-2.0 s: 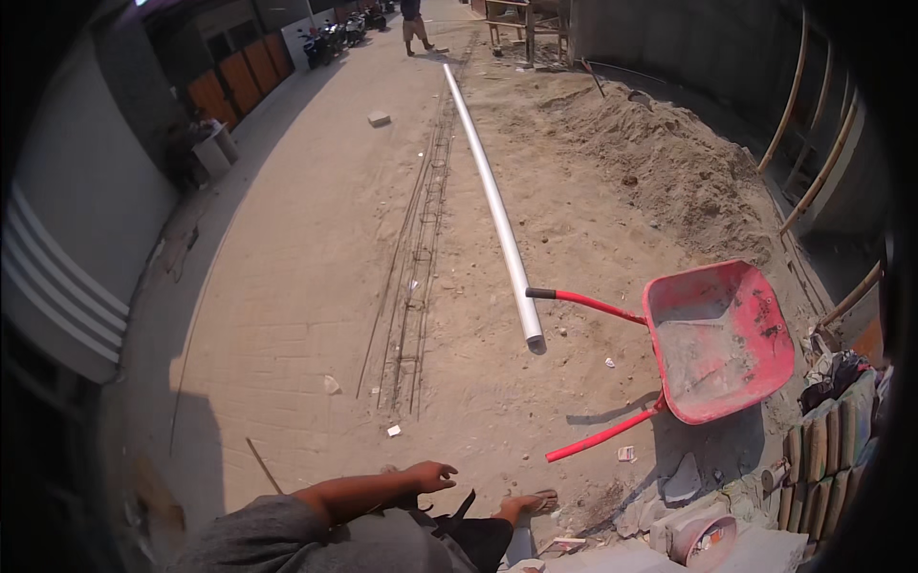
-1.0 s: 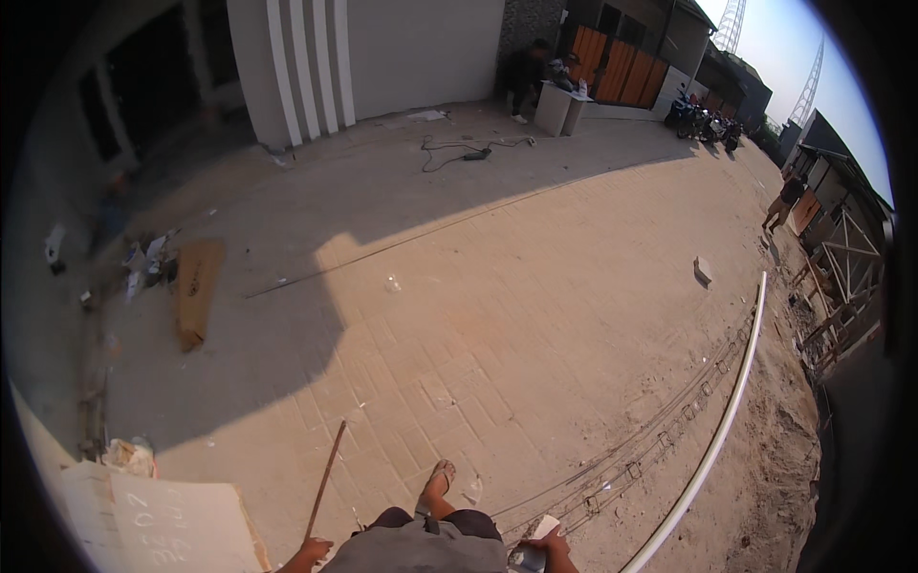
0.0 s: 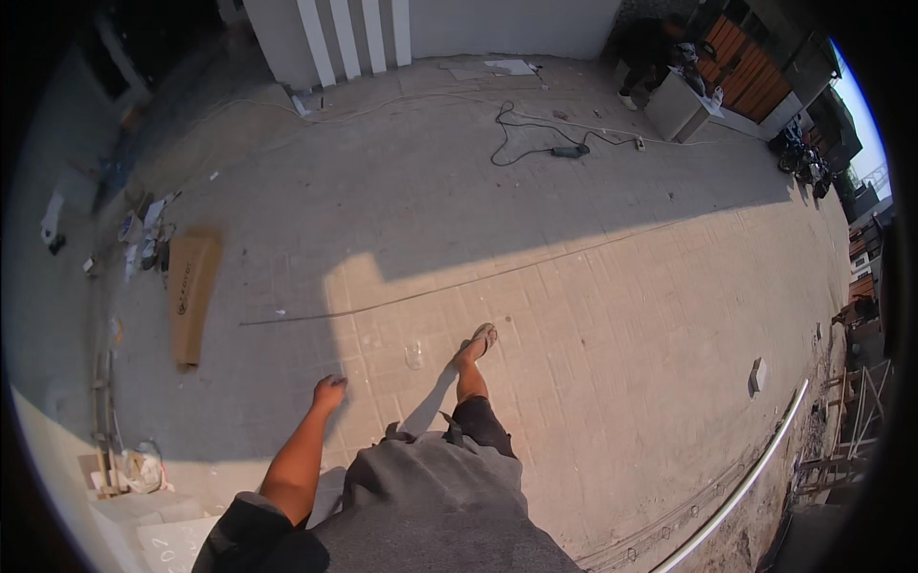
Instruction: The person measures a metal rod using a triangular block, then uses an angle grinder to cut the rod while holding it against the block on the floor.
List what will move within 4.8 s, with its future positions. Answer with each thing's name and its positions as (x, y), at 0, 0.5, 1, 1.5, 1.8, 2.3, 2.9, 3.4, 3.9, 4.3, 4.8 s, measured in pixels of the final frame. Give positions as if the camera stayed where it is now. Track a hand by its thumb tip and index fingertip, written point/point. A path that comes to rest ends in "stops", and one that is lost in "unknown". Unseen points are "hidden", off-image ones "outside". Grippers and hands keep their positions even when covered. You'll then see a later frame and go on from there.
white triangular concrete block: (554, 482) (598, 333) (446, 255) (377, 155) (386, 152) (424, 210) (437, 259) stops
long thin metal rod: (452, 286) (452, 286) (452, 286) (452, 286) (452, 286) (452, 286) (452, 286) (451, 295) (450, 292) (449, 283) (441, 262)
left hand: (347, 379)/(345, 380) (444, 226)/(442, 231) (533, 132)/(529, 135) (518, 126)/(520, 132) (465, 98)/(466, 104) (448, 78)/(451, 75) (480, 274)/(483, 284) (486, 282)/(491, 292) (485, 286)/(489, 289) (486, 278)/(488, 280) (481, 258)/(483, 261)
right hand: (496, 511)/(539, 502) (577, 333)/(631, 340) (444, 236)/(456, 291) (382, 141)/(375, 178) (394, 136)/(386, 170) (427, 199)/(445, 213) (441, 238)/(454, 250) (427, 241)/(424, 260) (424, 240)/(414, 261) (450, 239)/(454, 254) (426, 245)/(413, 259)

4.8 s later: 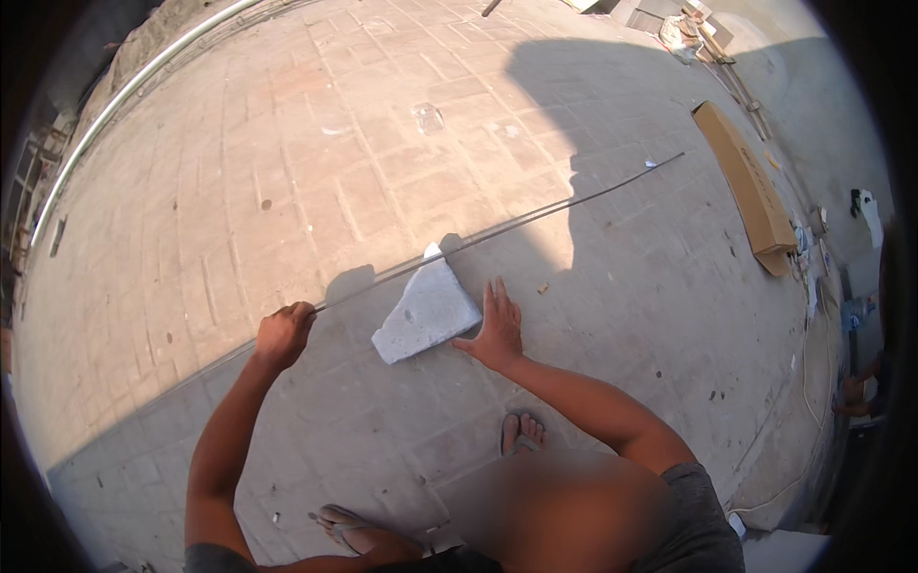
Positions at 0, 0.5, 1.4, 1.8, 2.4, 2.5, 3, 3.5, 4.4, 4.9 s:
white triangular concrete block: (427, 312) (396, 309) stops
long thin metal rod: (402, 272) (391, 294) (390, 296) (388, 296) (392, 294) (391, 293) (392, 290) stops
left hand: (313, 317)/(309, 314) (322, 330)/(318, 327) (322, 331)/(320, 328) (324, 330)/(319, 329) (344, 322)/(339, 322) (343, 321)/(338, 324) (338, 319)/(335, 325) (329, 324)/(326, 332) (320, 320)/(317, 330) (331, 315)/(328, 318)
right hand: (454, 343)/(475, 292) (420, 336)/(441, 291) (426, 338)/(442, 289) (436, 339)/(440, 287) (442, 327)/(441, 294) (442, 326)/(440, 293) (441, 326)/(440, 294) (435, 330)/(442, 296) stops

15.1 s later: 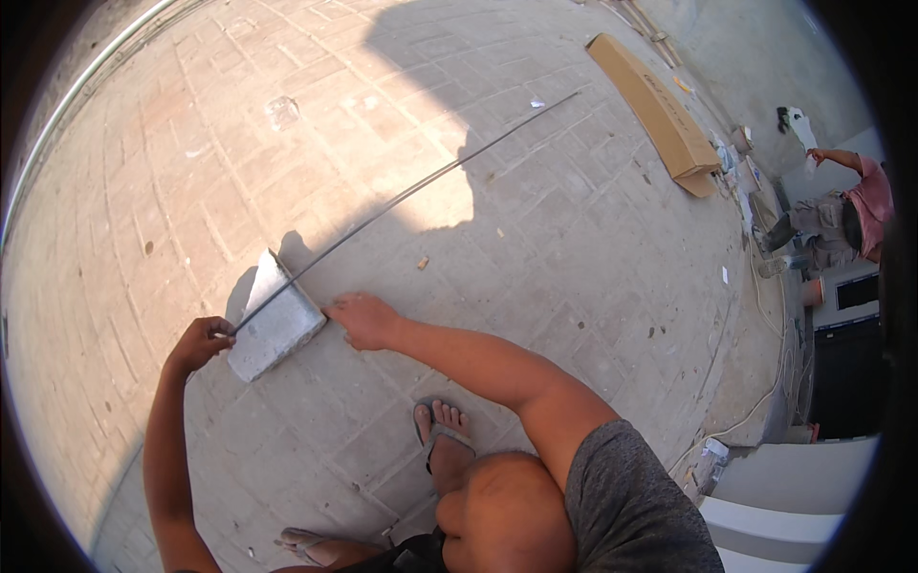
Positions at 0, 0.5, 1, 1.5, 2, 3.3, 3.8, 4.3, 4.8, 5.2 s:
right hand: (349, 333)/(331, 311) (352, 332)/(329, 307) (346, 297)/(338, 278) (367, 328)/(338, 315) (369, 328)/(337, 315) (365, 332)/(339, 318) (342, 298)/(342, 286) (375, 219)/(363, 225) (368, 213)/(357, 221) (373, 219)/(362, 229)

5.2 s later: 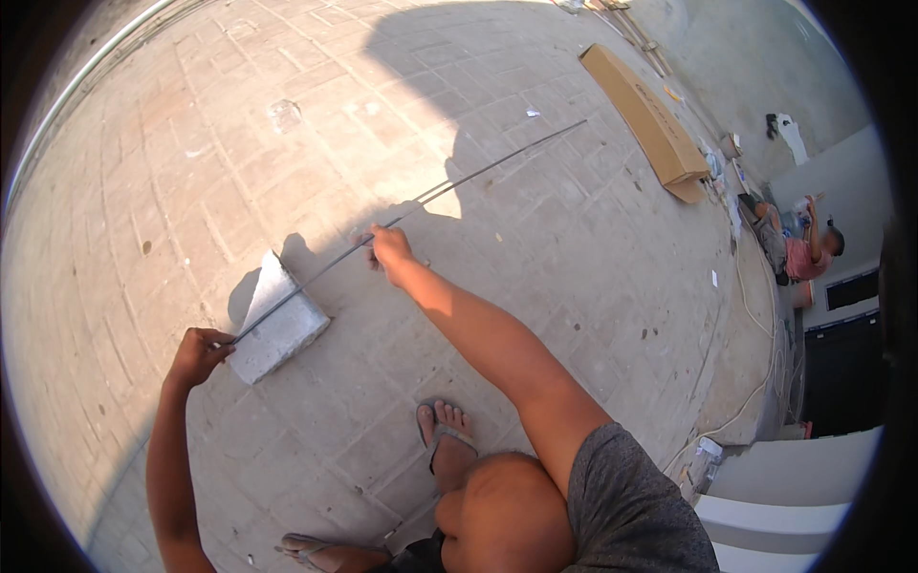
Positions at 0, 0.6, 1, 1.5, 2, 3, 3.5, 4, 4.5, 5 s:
white triangular concrete block: (277, 324) (277, 324) (277, 324) (274, 321) (275, 322) (250, 373) stops
long thin metal rod: (277, 307) (290, 304) (290, 302) (289, 307) (289, 308) (185, 348) stops
teal corded angle grinder: hidden hidden hidden hidden hidden outside outside outside (158, 567) (163, 466)
left hand: (231, 352)/(234, 343) (233, 350)/(236, 339) (245, 360)/(235, 336) (260, 385)/(239, 332) (254, 383)/(235, 331) outside outside outside (213, 572)/(199, 551) (292, 530)/(243, 466)
right hand: (375, 222)/(364, 232) (380, 225)/(373, 237) (342, 275)/(349, 269) (316, 341)/(325, 293) (315, 345)/(328, 302) (273, 448)/(268, 438) (313, 384)/(313, 366) (222, 423)/(208, 409) outside/(181, 524) (204, 478)/(163, 407)

